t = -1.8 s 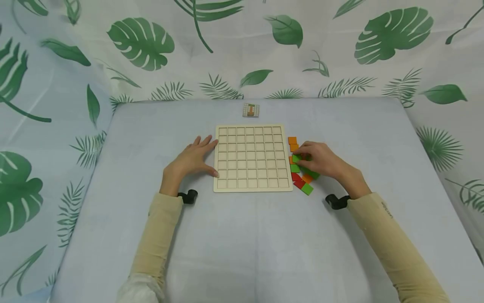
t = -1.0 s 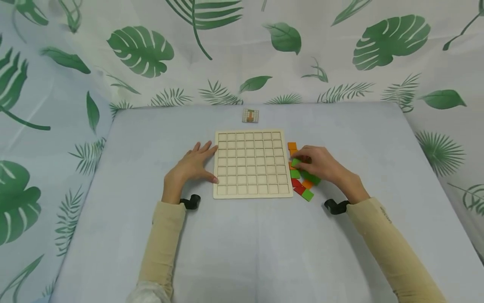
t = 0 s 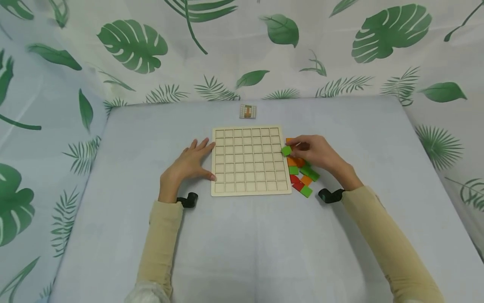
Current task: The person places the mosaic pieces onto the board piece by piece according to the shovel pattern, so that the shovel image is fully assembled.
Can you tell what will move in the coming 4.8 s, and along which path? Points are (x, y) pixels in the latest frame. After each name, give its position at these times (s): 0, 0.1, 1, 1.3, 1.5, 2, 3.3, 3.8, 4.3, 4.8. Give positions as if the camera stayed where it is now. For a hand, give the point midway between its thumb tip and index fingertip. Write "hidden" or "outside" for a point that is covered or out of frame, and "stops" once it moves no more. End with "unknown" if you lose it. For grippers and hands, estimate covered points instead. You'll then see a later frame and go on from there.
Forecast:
green square mosaic tile: (287, 151) (286, 151) (275, 142) (273, 140) (271, 139) (266, 135) (254, 132) stops
right hand: (296, 151) (296, 150) (286, 141) (283, 140) (281, 139) (275, 135) (264, 131) stops

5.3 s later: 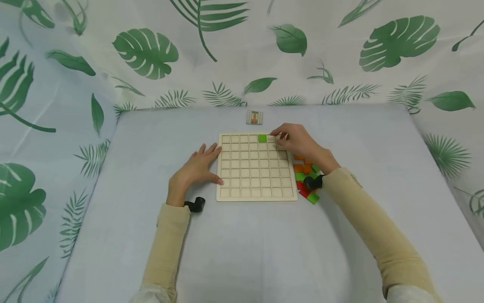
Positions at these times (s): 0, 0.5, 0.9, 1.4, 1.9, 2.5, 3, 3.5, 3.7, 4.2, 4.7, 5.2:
green square mosaic tile: (315, 168) (315, 168) (315, 168) (315, 168) (315, 168) (318, 166) (318, 166) (315, 164) (311, 160) (299, 153) (290, 150) (282, 146)
right hand: (281, 139) (293, 145) (304, 151) (316, 157) (324, 163) (326, 166) (326, 165) (322, 160) (318, 157) (309, 153) (300, 150) (293, 146)

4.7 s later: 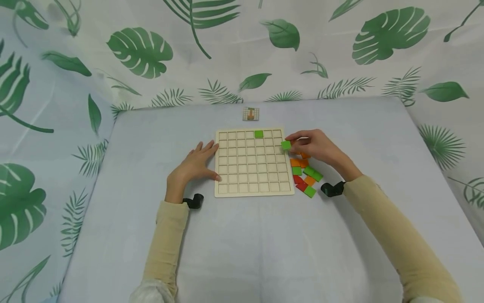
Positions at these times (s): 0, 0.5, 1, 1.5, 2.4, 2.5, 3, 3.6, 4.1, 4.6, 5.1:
green square mosaic tile: (286, 146) (278, 142) (272, 138) (263, 135) (252, 134) stops
right hand: (296, 145) (289, 141) (283, 137) (273, 134) (260, 133) (260, 133) (258, 134) (258, 134) (257, 134) (257, 133) (262, 133)

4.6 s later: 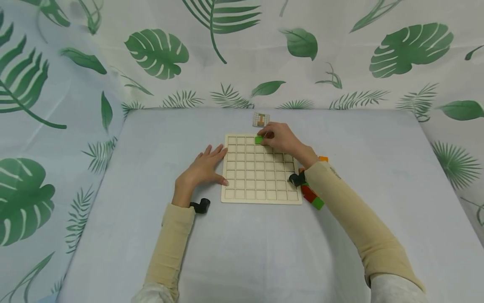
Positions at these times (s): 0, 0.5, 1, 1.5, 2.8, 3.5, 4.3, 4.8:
green square mosaic tile: (319, 180) (319, 180) (319, 180) (319, 180) (318, 181) (320, 179) (317, 172) (306, 166)
right hand: (267, 139) (273, 140) (284, 146) (299, 153) (325, 180) (325, 179) (323, 169) (315, 165)

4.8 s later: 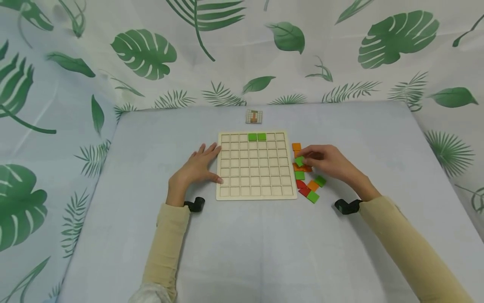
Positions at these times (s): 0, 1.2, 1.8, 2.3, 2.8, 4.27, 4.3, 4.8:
green square mosaic tile: (299, 161) (277, 152) (269, 146) (264, 143) (258, 141) (245, 136) stops
right hand: (308, 159) (288, 151) (279, 145) (274, 142) (268, 140) (254, 136) stops

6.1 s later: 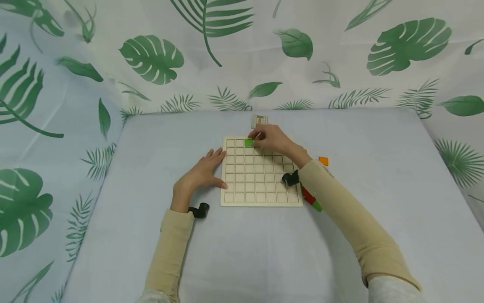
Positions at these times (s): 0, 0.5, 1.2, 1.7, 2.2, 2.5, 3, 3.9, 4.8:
right hand: (259, 141) (264, 139) (283, 143) (299, 146) (309, 149) (311, 151) (310, 153) (309, 151) (310, 146)

